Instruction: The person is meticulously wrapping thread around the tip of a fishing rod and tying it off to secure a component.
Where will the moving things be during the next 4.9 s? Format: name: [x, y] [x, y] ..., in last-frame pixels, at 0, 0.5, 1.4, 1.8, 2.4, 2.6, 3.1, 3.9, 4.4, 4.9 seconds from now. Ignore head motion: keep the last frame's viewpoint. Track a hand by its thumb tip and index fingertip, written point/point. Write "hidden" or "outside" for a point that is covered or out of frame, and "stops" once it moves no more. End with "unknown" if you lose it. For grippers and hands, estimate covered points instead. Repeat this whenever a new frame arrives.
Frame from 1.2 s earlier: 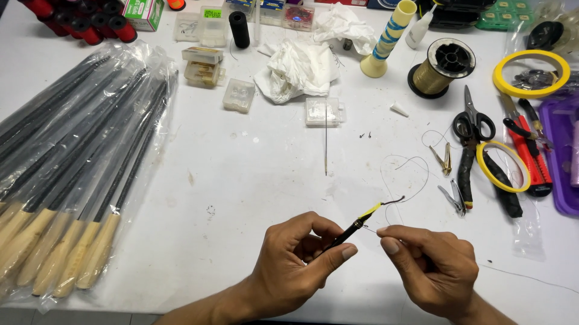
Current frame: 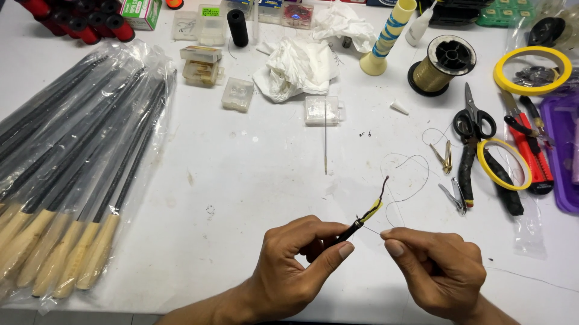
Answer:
black fishing rod section with yellow-taped tip: [349, 231] [350, 233] [350, 227] [350, 222] [347, 219] [348, 220] [351, 224] [354, 226] [351, 237] [349, 237]
thin black wrapping thread: [374, 231] [375, 231] [372, 228] [382, 222] [365, 241] [360, 233] [371, 221] [379, 221] [374, 231] [371, 233]
left hand: [347, 246]/[348, 233] [350, 245]/[348, 218] [343, 239]/[353, 218] [340, 236]/[350, 217] [337, 234]/[347, 215] [336, 233]/[349, 216] [340, 237]/[352, 220] [343, 240]/[355, 221] [349, 250]/[358, 222] [358, 258]/[351, 235]
right hand: [393, 242]/[388, 234] [392, 242]/[388, 236] [389, 237]/[383, 231] [412, 227]/[374, 194] [391, 287]/[354, 273] [390, 271]/[338, 227] [380, 217]/[368, 216] [393, 231]/[385, 209] [396, 238]/[396, 208] [400, 243]/[402, 211]

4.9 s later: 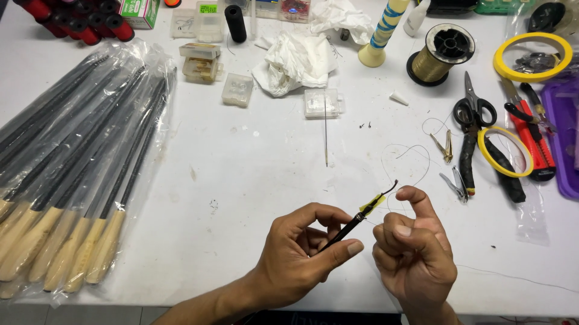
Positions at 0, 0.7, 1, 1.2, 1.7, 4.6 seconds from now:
black fishing rod section with yellow-taped tip: [349, 227] [351, 227] [352, 226] [350, 225] [352, 225] [328, 221]
thin black wrapping thread: [372, 223] [373, 225] [372, 225] [372, 224] [373, 224] [399, 244]
left hand: [358, 246]/[351, 225] [352, 240]/[349, 242] [348, 235]/[357, 238] [345, 233]/[359, 230] [348, 236]/[352, 236] [347, 227]/[340, 237]
right hand: [400, 232]/[402, 201] [395, 231]/[397, 202] [397, 230]/[399, 201] [399, 230]/[402, 202] [400, 231]/[402, 204] outside/[570, 82]

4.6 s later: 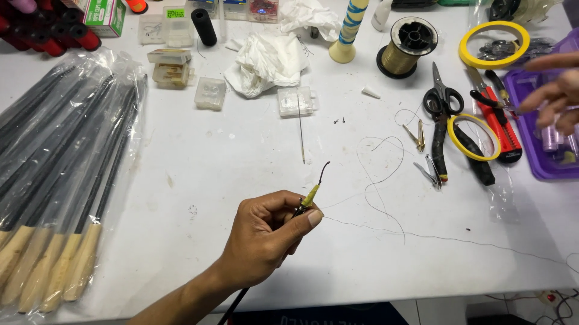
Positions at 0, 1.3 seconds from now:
left hand: [317, 215]/[311, 225] [324, 213]/[324, 220]
right hand: [558, 83]/[525, 63] [423, 144]/[431, 150]

